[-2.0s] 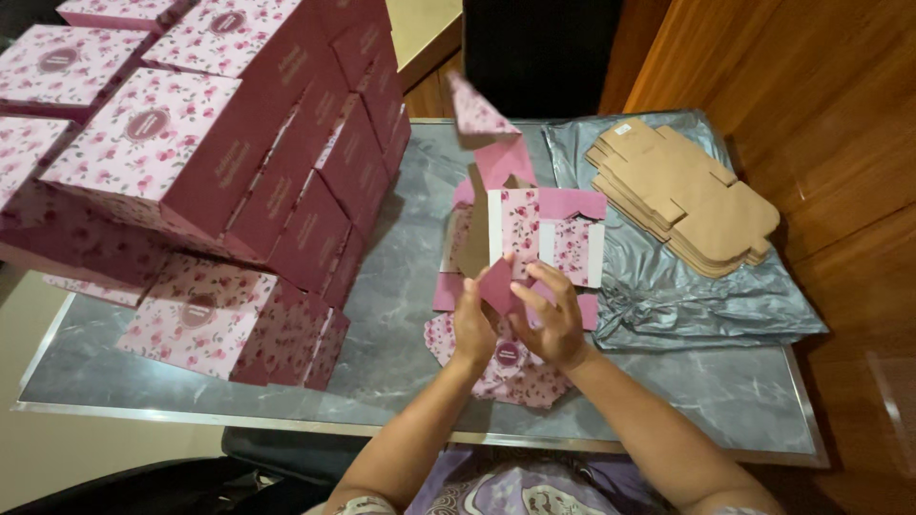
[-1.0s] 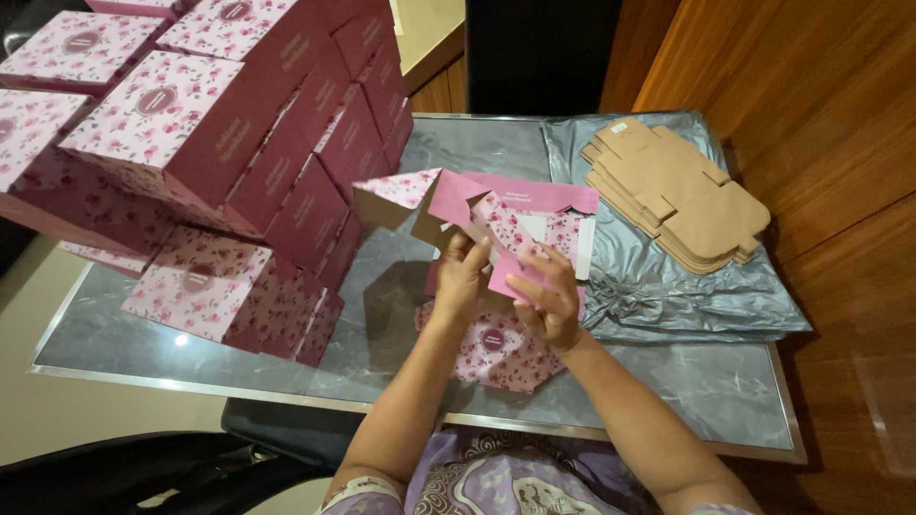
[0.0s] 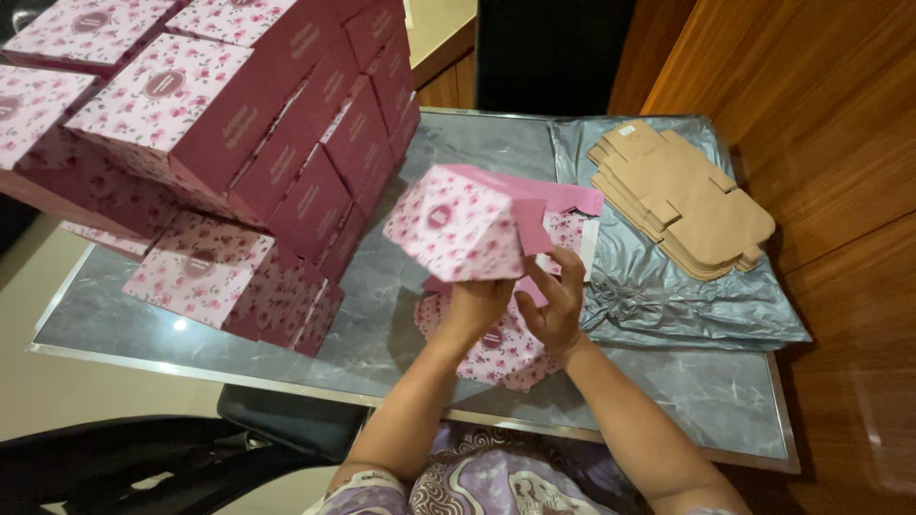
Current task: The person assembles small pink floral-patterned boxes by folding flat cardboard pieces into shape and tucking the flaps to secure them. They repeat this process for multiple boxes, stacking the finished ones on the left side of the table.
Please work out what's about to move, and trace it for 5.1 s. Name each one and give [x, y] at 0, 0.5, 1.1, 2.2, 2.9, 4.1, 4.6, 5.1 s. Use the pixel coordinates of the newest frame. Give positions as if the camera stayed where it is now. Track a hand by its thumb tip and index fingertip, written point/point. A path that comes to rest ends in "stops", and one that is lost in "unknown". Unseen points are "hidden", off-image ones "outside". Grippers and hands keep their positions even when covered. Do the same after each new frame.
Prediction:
pink floral cardboard box: [469, 229] [517, 233] [518, 236] [500, 223] [511, 239] [519, 254] [510, 249] [511, 248]
left hand: [517, 272]/[513, 256] [487, 273]/[501, 245] [493, 273]/[491, 233] [512, 277]/[524, 246] [453, 242]/[492, 223] [506, 278]/[509, 278] [490, 266]/[487, 256] [499, 265]/[496, 258]
right hand: [517, 290]/[527, 255] [532, 276]/[535, 268] [559, 248]/[575, 224] [518, 277]/[518, 264] [532, 280]/[530, 257] [534, 275]/[538, 252] [523, 288]/[529, 254] [533, 273]/[539, 251]

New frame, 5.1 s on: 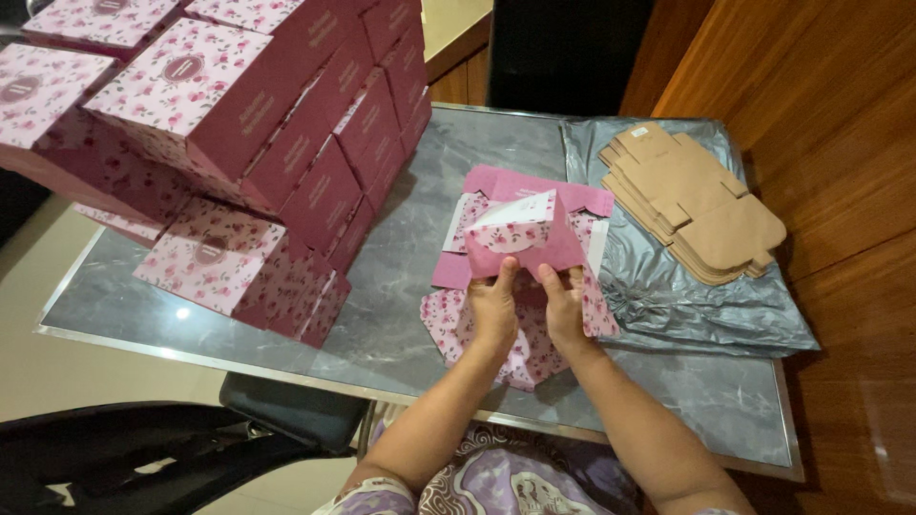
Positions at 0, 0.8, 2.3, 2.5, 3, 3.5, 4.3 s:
pink floral cardboard box: [524, 243] [529, 245] [503, 298] stops
left hand: [512, 259]/[508, 253] [521, 275]/[536, 270] [468, 291]/[447, 257] [468, 291]/[450, 260] [461, 285]/[456, 260] stops
right hand: [545, 269]/[552, 248] [533, 267]/[548, 235] [590, 324]/[590, 285] [585, 316]/[587, 292] [547, 320]/[568, 280] [545, 315]/[560, 283] [546, 318]/[563, 287]

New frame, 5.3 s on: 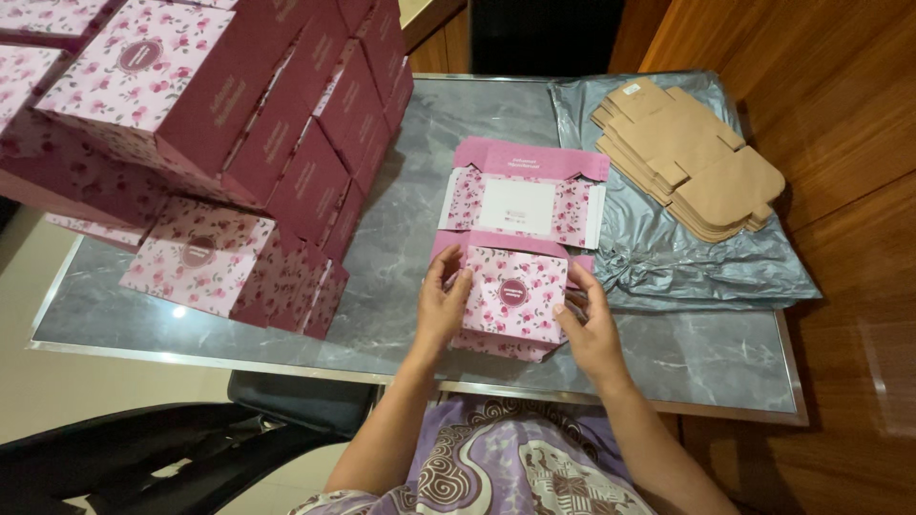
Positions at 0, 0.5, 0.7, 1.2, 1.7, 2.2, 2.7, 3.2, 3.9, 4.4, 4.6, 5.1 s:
pink floral cardboard box: [512, 296] [526, 296] [529, 302] [505, 316] [418, 282] [182, 285] [168, 245] stops
left hand: [469, 272]/[459, 246] [488, 319]/[458, 243] [500, 320]/[469, 249] [461, 292]/[456, 251] [366, 318]/[333, 273] [246, 368]/[122, 336] [288, 325]/[192, 358] [476, 285]/[450, 249] [455, 309]/[444, 277] [468, 367]/[465, 298] stops
right hand: [555, 305]/[571, 266] [568, 322]/[599, 268] [566, 319]/[589, 274] [543, 318]/[562, 267] [481, 298]/[485, 238] [283, 302]/[296, 228] [325, 280]/[326, 216] [504, 333]/[496, 278] [515, 360]/[510, 337] [519, 364]/[530, 300] [526, 361]/[534, 309] [542, 348]/[549, 302]

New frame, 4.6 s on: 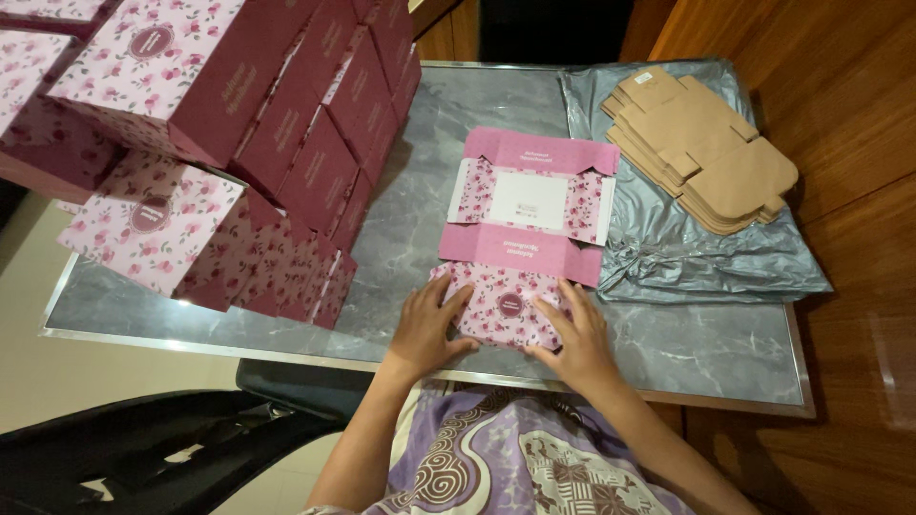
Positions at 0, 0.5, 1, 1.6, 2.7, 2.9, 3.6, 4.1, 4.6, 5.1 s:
pink floral cardboard box blank: [524, 235] [524, 235] [518, 242] [517, 239] [491, 214] [497, 152] [537, 201] [535, 195] stops
left hand: [475, 350]/[471, 284] [475, 356]/[470, 287] [477, 361]/[471, 283] [478, 354]/[472, 286] [484, 278]/[495, 298] [490, 243]/[500, 238] [522, 312]/[530, 276] [511, 298]/[499, 290] [506, 289]/[496, 280] [498, 287]/[453, 232]
right hand: [527, 351]/[535, 299] [543, 338]/[550, 292] [573, 312]/[581, 283] [563, 309]/[575, 273] [544, 306]/[542, 279] [551, 305]/[550, 277] [561, 319]/[565, 293] [538, 314]/[550, 306] [554, 295]/[574, 287] [558, 295]/[614, 244]

